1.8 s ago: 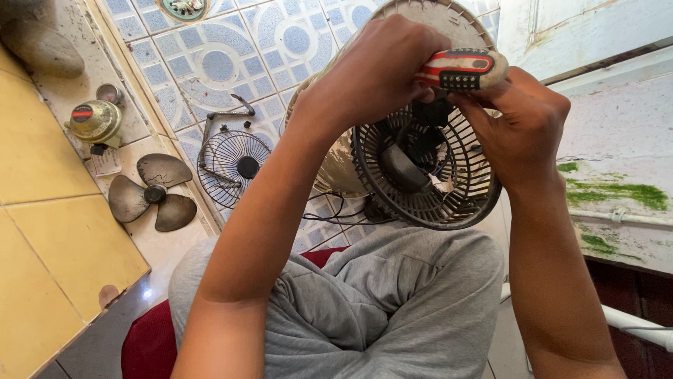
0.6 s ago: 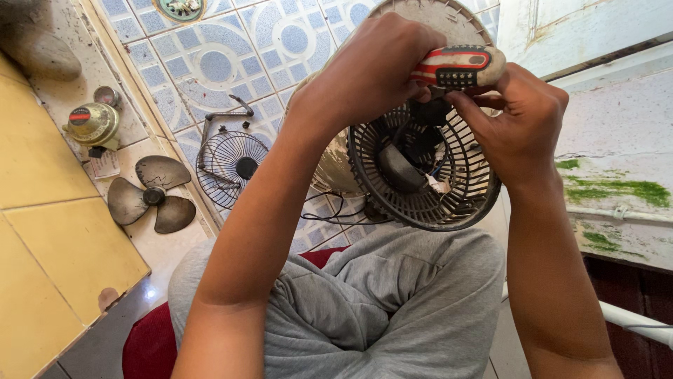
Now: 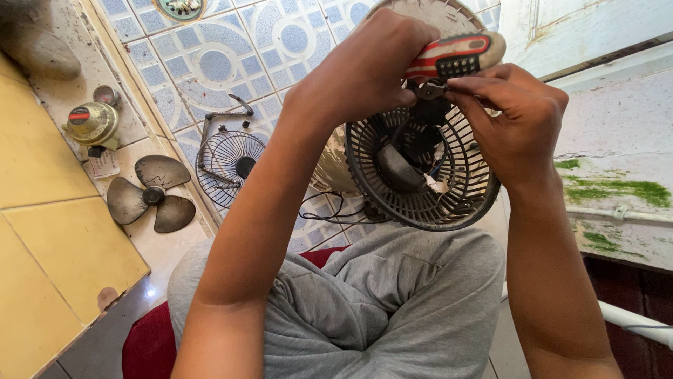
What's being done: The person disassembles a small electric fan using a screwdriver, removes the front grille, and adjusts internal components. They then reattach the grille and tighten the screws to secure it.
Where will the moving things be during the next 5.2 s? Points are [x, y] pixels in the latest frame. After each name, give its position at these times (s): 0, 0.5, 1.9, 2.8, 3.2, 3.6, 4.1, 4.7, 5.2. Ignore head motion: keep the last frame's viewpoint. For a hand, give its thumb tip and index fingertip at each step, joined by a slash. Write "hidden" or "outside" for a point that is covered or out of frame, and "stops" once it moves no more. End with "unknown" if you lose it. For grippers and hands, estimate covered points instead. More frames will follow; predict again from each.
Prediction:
screwdriver with stars-and-stripes handle: [453, 57] [451, 57] [451, 58] [452, 59] [451, 57] [449, 60] [448, 60] [448, 64] [446, 75]
left hand: [413, 88]/[416, 62] [402, 82]/[419, 62] [408, 81]/[419, 59] [411, 85]/[422, 59] [411, 84]/[423, 59] [410, 90]/[423, 63] [410, 93]/[428, 64] [412, 95]/[435, 62] [414, 96]/[433, 74]
right hand: [455, 92]/[458, 84] [447, 89]/[452, 74] [453, 92]/[454, 81] [452, 93]/[454, 81] [450, 93]/[452, 84] [452, 96]/[458, 82] [451, 97]/[452, 87] [482, 127]/[490, 108] [462, 175]/[465, 161]

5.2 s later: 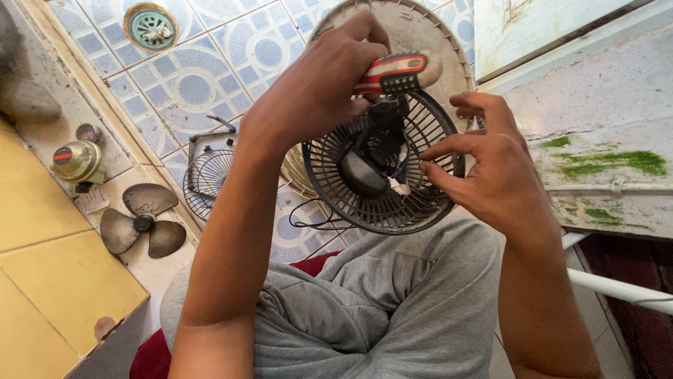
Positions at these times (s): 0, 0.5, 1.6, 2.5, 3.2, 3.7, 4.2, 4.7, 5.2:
screwdriver with stars-and-stripes handle: [394, 74] [393, 86] [388, 91] [401, 101] [397, 97] [387, 108] [385, 110] [388, 99] [398, 99]
small metal motor bracket: hidden hidden [482, 102] [412, 65] [395, 69] [397, 82] [397, 86] hidden hidden
left hand: [367, 98]/[380, 75] [366, 103]/[381, 83] [369, 106]/[388, 80] [374, 112]/[373, 94] [378, 108]/[377, 85] [363, 115]/[370, 98] [368, 125]/[380, 101] [363, 116]/[371, 97] [361, 114]/[371, 95]
right hand: [427, 170]/[428, 156] [444, 162]/[451, 147] [480, 109]/[485, 95] [420, 51]/[413, 47] [397, 62]/[395, 56] [408, 76]/[406, 70] [410, 93]/[406, 87] [401, 145]/[406, 105] [396, 128]/[400, 106]

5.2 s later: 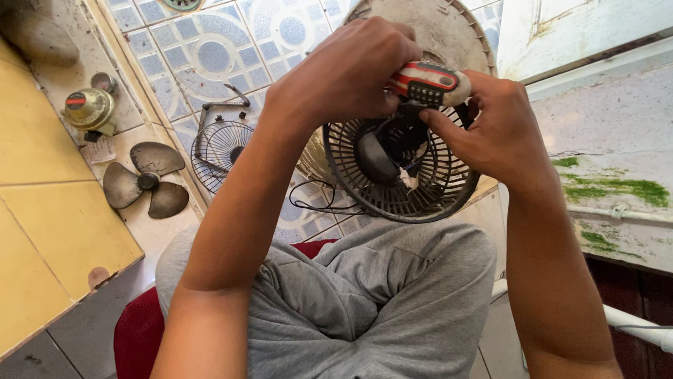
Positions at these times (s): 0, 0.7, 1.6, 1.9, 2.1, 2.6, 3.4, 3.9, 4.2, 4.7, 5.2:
screwdriver with stars-and-stripes handle: [428, 84] [432, 82] [440, 72] [443, 78] [444, 78] [447, 105] [445, 101] [448, 82] [443, 87] stops
black fan grille with motor: [402, 149] [403, 149] [400, 152] [402, 155] [403, 158] [404, 169] [408, 173] [400, 172] stops
left hand: [388, 95]/[401, 76] [396, 100]/[405, 73] [401, 86]/[412, 55] [388, 90]/[401, 77] [402, 108]/[411, 69] [410, 120]/[429, 90] [421, 110]/[419, 94] [418, 99]/[415, 81] [409, 98]/[407, 83] [407, 101]/[415, 85] [405, 100]/[419, 81]
right hand: [421, 114]/[428, 91] [418, 113]/[421, 83] [421, 108]/[429, 89] [418, 114]/[428, 86] [432, 116]/[438, 92] [425, 142]/[452, 74] [436, 131]/[445, 110] [430, 128]/[443, 93] [428, 126]/[439, 104] [433, 132]/[445, 106] [445, 127]/[451, 103]

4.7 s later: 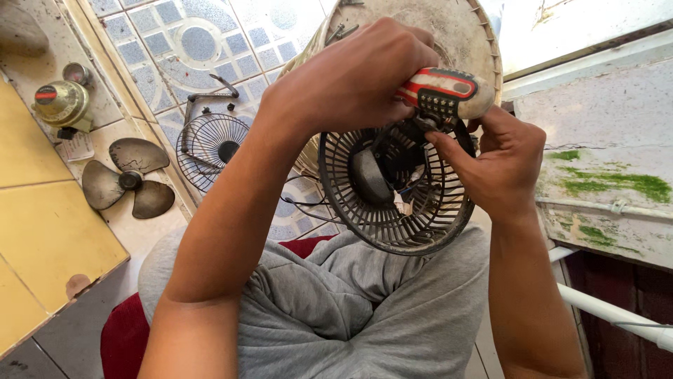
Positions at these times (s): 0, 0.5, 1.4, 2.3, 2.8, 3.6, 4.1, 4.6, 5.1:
screwdriver with stars-and-stripes handle: [445, 94] [444, 90] [419, 103] [419, 103] [418, 101] [415, 104] [413, 108] [418, 105] [419, 105]
left hand: [405, 103]/[414, 87] [403, 102]/[418, 82] [397, 121]/[400, 99] [403, 128]/[399, 102] [404, 122]/[406, 98] [408, 118]/[403, 96] [402, 123]/[413, 98] [406, 117]/[410, 95] [404, 112]/[410, 98]
right hand: [431, 135]/[445, 107] [444, 129]/[451, 104] [440, 138]/[454, 90] [438, 139]/[446, 104] [439, 134]/[447, 103] [424, 143]/[444, 101] [414, 150]/[431, 86] [424, 145]/[460, 67] [420, 133]/[440, 100]

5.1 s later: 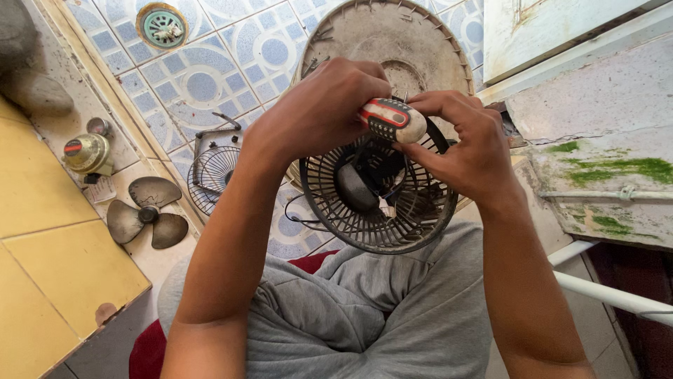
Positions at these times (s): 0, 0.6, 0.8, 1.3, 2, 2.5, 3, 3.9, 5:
screwdriver with stars-and-stripes handle: [390, 119] [393, 118] [395, 118] [388, 106] [403, 125] [382, 93] [229, 90] [235, 70] [227, 65]
left hand: [378, 126]/[380, 113] [376, 124]/[376, 113] [379, 126]/[376, 111] [386, 134]/[387, 98] [417, 108]/[378, 101] [375, 132]/[373, 104] [219, 121]/[248, 76] [215, 86]/[255, 59] [208, 86]/[249, 59]
right hand: [396, 144]/[410, 111] [421, 145]/[427, 101] [440, 138]/[444, 106] [484, 143]/[486, 126] [477, 173]/[476, 166] [449, 163]/[454, 152] [481, 136]/[485, 128] [435, 109]/[436, 101] [434, 54]/[436, 50]

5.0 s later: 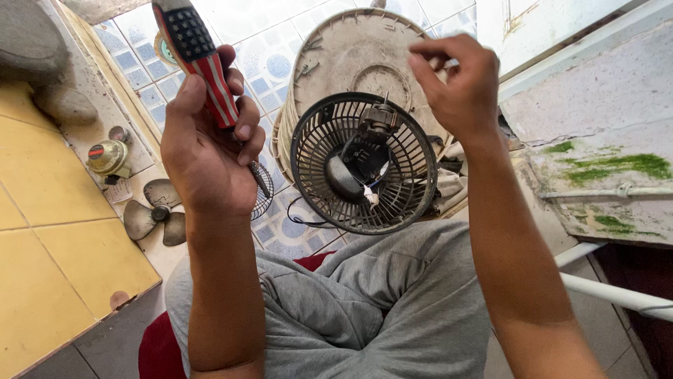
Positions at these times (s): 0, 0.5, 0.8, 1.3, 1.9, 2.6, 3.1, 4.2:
screwdriver with stars-and-stripes handle: [204, 67] [203, 71] [205, 79] [224, 76] [400, 120] [383, 131] [373, 149] [382, 116]
black fan grille with motor: [364, 163] [364, 163] [364, 163] [364, 163] [370, 174] [366, 173] [367, 174] [365, 182]
long thin screw: hidden hidden hidden [314, 55] [424, 103] [406, 110] [405, 127] hidden
left hand: [185, 85]/[226, 62] [187, 88]/[226, 57] [187, 88]/[224, 56] [270, 103]/[256, 90] [376, 148]/[365, 119] [372, 146]/[372, 122] [363, 148]/[379, 127] [370, 145]/[366, 111]
right hand: [412, 56]/[414, 52] [288, 61]/[292, 53] [298, 60]/[294, 49] [323, 54]/[322, 46] [436, 94]/[438, 88] [416, 106]/[411, 99] [414, 125]/[415, 114] [402, 129]/[404, 123]

